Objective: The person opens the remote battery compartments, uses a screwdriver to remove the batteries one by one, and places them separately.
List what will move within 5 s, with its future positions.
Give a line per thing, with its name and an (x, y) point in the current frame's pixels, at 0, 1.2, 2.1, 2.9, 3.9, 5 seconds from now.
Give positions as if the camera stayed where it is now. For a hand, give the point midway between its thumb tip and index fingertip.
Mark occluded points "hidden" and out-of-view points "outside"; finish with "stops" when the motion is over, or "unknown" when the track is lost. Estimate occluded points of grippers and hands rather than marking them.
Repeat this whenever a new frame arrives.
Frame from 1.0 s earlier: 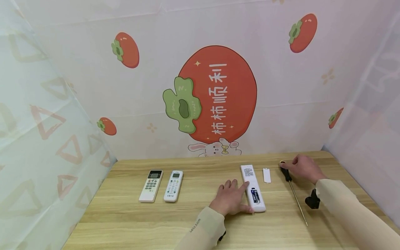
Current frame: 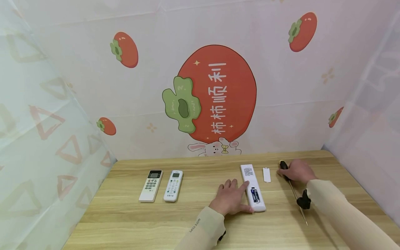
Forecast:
black and yellow screwdriver: (292, 188) (296, 185) (291, 178) (290, 157) (287, 150) (286, 153)
right hand: (283, 175) (287, 169) (283, 156) (299, 144) (300, 141) (301, 145)

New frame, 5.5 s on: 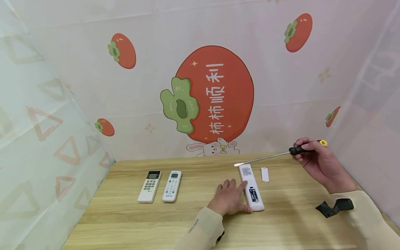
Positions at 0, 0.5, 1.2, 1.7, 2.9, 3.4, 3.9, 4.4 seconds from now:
black and yellow screwdriver: (283, 154) (282, 153) (281, 151) (281, 152) (277, 166) (275, 173) stops
right hand: (300, 147) (299, 147) (297, 148) (292, 145) (280, 152) (275, 158) (272, 161) (271, 161)

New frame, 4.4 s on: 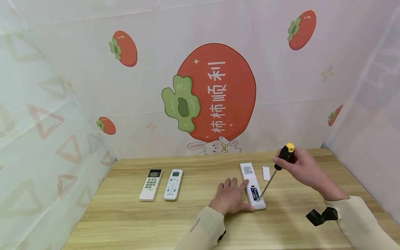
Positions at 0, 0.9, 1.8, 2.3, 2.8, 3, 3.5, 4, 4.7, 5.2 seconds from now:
black and yellow screwdriver: (274, 173) (275, 172) (274, 171) (273, 171) (272, 171) (274, 171) (273, 170) (270, 174) (275, 179) (274, 183)
right hand: (273, 160) (273, 162) (272, 162) (272, 162) (270, 164) (271, 162) (272, 161) (267, 168) (273, 175) (273, 180)

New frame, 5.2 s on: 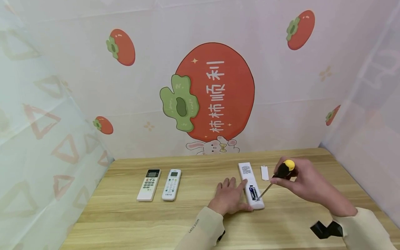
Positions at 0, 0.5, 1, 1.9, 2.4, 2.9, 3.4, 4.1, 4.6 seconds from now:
black and yellow screwdriver: (273, 183) (276, 175) (282, 176) (284, 177) stops
right hand: (272, 180) (276, 169) (284, 170) (287, 171) stops

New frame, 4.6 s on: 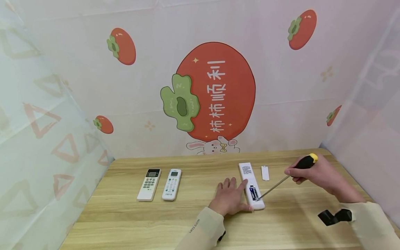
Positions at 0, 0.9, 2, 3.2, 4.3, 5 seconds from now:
right hand: (286, 173) (286, 171) (286, 173) (285, 172) (281, 178) (285, 189)

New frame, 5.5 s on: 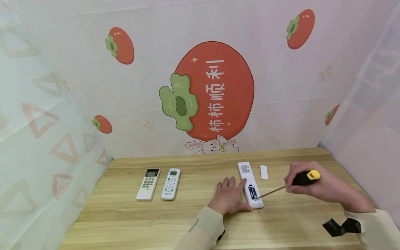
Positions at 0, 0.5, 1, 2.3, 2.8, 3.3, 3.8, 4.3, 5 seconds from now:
black and yellow screwdriver: (284, 187) (284, 183) (281, 182) (274, 184) (272, 190) (269, 179) (269, 178) (270, 183) (272, 181)
right hand: (286, 190) (285, 182) (281, 178) (272, 180) (270, 188) (265, 174) (264, 172) (265, 180) (272, 175)

